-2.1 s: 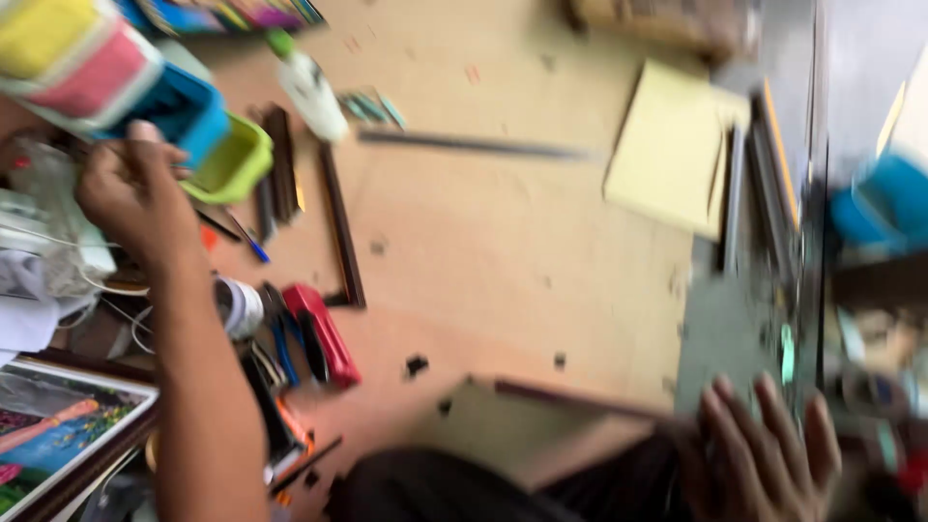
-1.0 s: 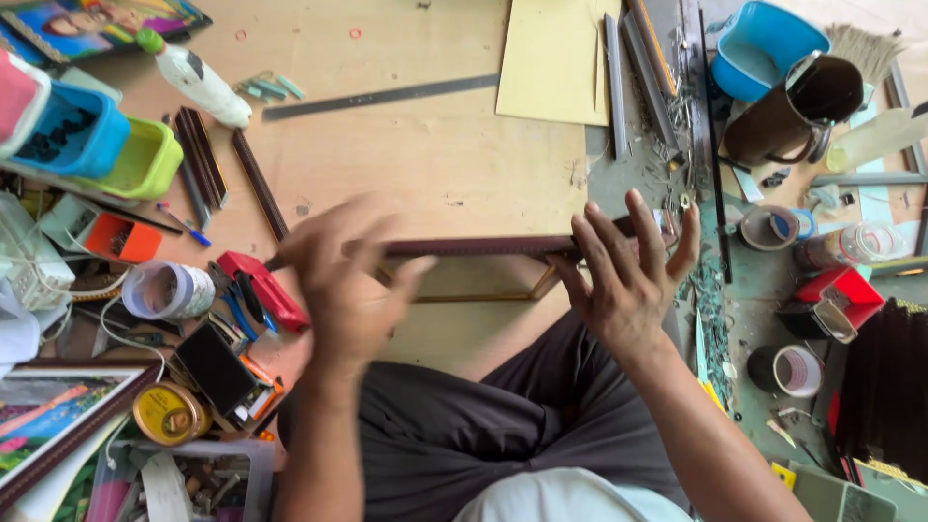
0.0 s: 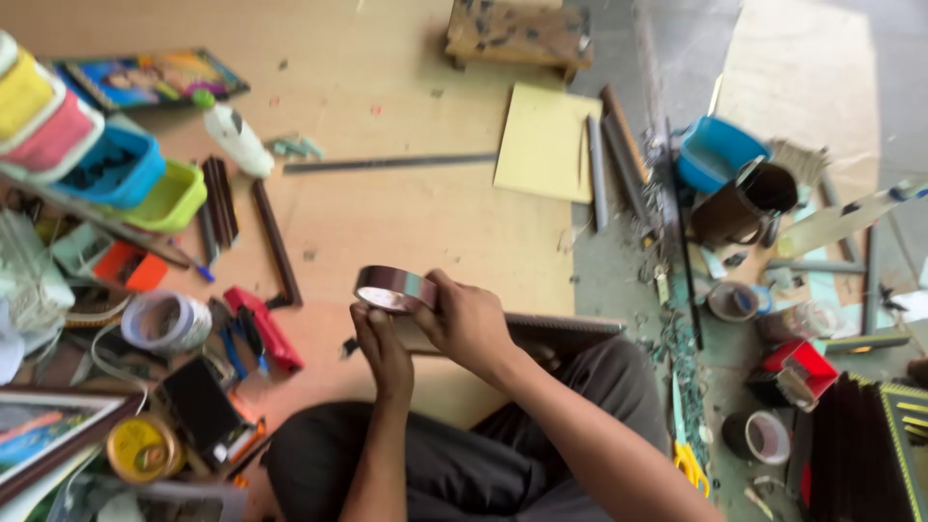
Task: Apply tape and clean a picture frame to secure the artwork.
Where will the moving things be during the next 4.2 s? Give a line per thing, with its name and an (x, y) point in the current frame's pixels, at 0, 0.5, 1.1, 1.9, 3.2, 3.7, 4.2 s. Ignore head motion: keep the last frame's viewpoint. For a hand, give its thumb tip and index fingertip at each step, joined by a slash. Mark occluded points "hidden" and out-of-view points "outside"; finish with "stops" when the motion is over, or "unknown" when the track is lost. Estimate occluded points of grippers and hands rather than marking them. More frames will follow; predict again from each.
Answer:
dark brown picture frame: (500, 341) (482, 332) (492, 337) (489, 340) (449, 333) (462, 333) (458, 334)
maroon tape roll: (394, 290) (375, 297) (360, 303) (373, 298) (485, 322) hidden hidden
left hand: (379, 307)/(382, 296) (380, 304)/(362, 294) (378, 316)/(348, 298) (376, 310)/(356, 295) (340, 323)/(372, 302) (362, 308)/(379, 300) (418, 311)/(374, 291)
right hand: (409, 302)/(428, 289) (506, 336)/(540, 280) (689, 461)/(699, 446) (654, 381)/(677, 355) (477, 332)/(460, 310) (517, 343)/(485, 322) (513, 348)/(469, 320)

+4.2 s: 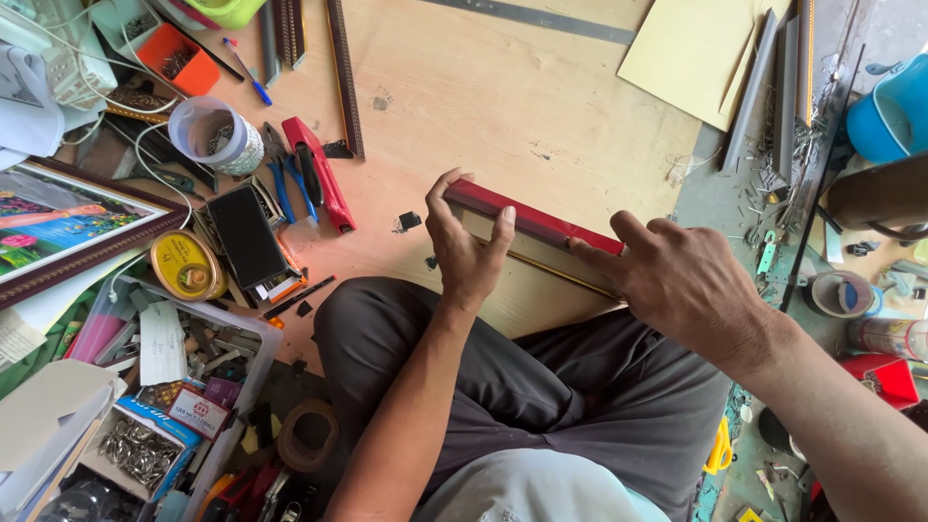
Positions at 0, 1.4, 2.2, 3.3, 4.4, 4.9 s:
dark brown picture frame: (544, 246) (569, 252) (601, 258) (583, 247) (573, 251) (553, 254)
left hand: (506, 209)/(460, 173) (559, 270)/(559, 214) (557, 269)/(559, 228) (694, 321)/(735, 287) (465, 209)/(422, 162) (445, 190)/(447, 200)
right hand: (613, 279)/(567, 235) (628, 272)/(583, 230) (747, 326)/(752, 314) (714, 311)/(748, 293) (715, 297)/(719, 289) (687, 302)/(691, 293)

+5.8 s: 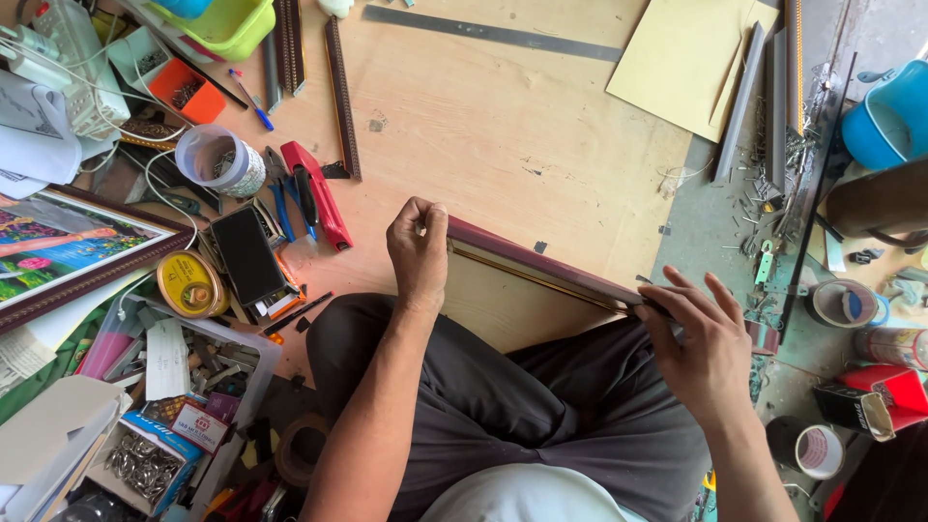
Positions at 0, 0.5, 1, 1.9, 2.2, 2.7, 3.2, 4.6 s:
dark brown picture frame: (548, 274) (546, 277) (540, 275) (551, 269) (556, 271) (566, 275) (571, 275) (568, 267)
maroon tape roll: (751, 336) (751, 336) (751, 336) (751, 336) (751, 336) (751, 336) (751, 336) (752, 305)
left hand: (441, 206)/(441, 227) (443, 208)/(442, 230) (444, 208)/(444, 232) (432, 203)/(453, 201) (420, 203)/(455, 181) (424, 202)/(454, 177) (437, 196)/(458, 202) (458, 200)/(457, 192)
right hand: (643, 309)/(644, 292) (612, 289)/(610, 274) (570, 274)/(565, 259) (495, 246)/(489, 228) (479, 236)/(475, 221) (458, 226)/(445, 207) (459, 231)/(472, 204) (694, 304)/(729, 283)

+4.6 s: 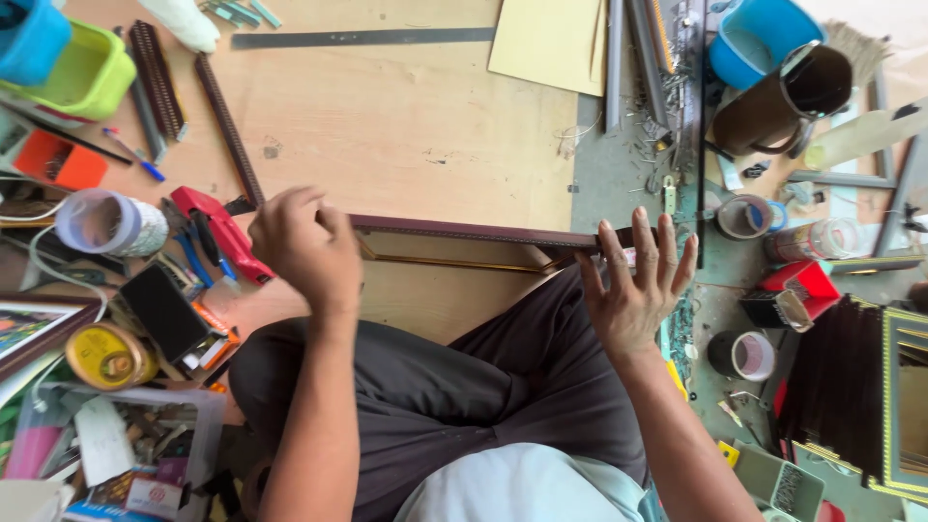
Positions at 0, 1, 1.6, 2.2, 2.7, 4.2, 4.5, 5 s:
dark brown picture frame: (457, 244) (501, 261) (466, 265) (458, 268) (442, 272) (443, 258) (452, 262) (469, 274)
maroon tape roll: (635, 241) (451, 201) (378, 213) (387, 212) (383, 213) hidden hidden hidden
left hand: (333, 203)/(329, 196) (411, 230)/(413, 226) (372, 219)/(351, 208) (377, 218)/(356, 207) (372, 216)/(352, 205) (423, 235)/(326, 200) (354, 225)/(359, 196) (448, 273)/(424, 224)
right hand: (582, 251)/(605, 224) (486, 235)/(505, 212) (482, 278)/(536, 197) (452, 309)/(482, 243) (417, 264)/(419, 207) (492, 284)/(445, 245) (489, 284)/(446, 250) (487, 284)/(456, 245)

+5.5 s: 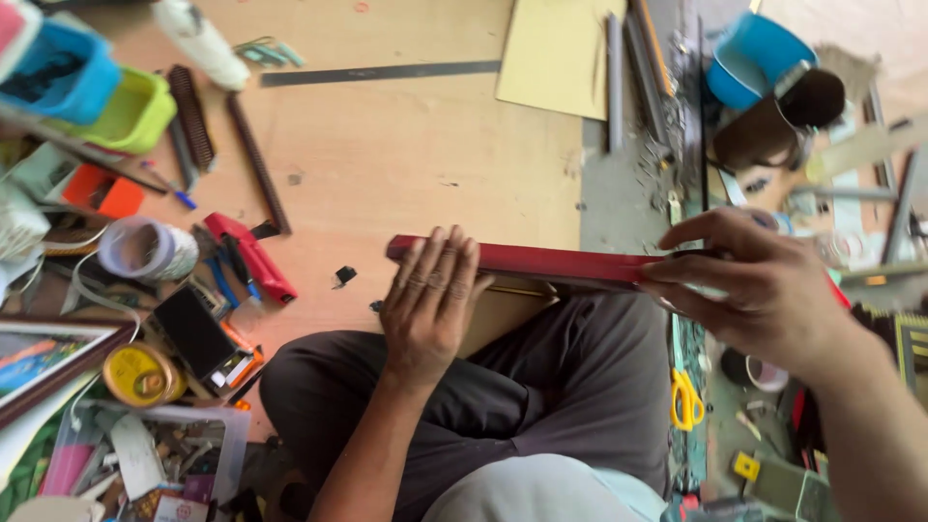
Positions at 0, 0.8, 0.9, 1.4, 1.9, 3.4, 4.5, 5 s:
dark brown picture frame: (515, 278) (535, 269) (535, 269) (523, 268) (525, 268) (494, 277) stops
maroon tape roll: (696, 271) (705, 283) (705, 283) (700, 276) (696, 277) hidden hidden (654, 281)
left hand: (489, 275)/(477, 243) (490, 277)/(488, 253) (489, 279)/(491, 255) (611, 296)/(638, 265) (616, 305)/(658, 270) (406, 232)/(403, 258) (400, 228)/(405, 261) (400, 229)/(410, 255)
right hand: (659, 295)/(651, 277) (663, 305)/(664, 293) (662, 307)/(663, 294) (653, 294)/(667, 281) (636, 303)/(665, 260) (603, 285)/(609, 273) (558, 282)/(568, 265) (517, 275)/(520, 260)

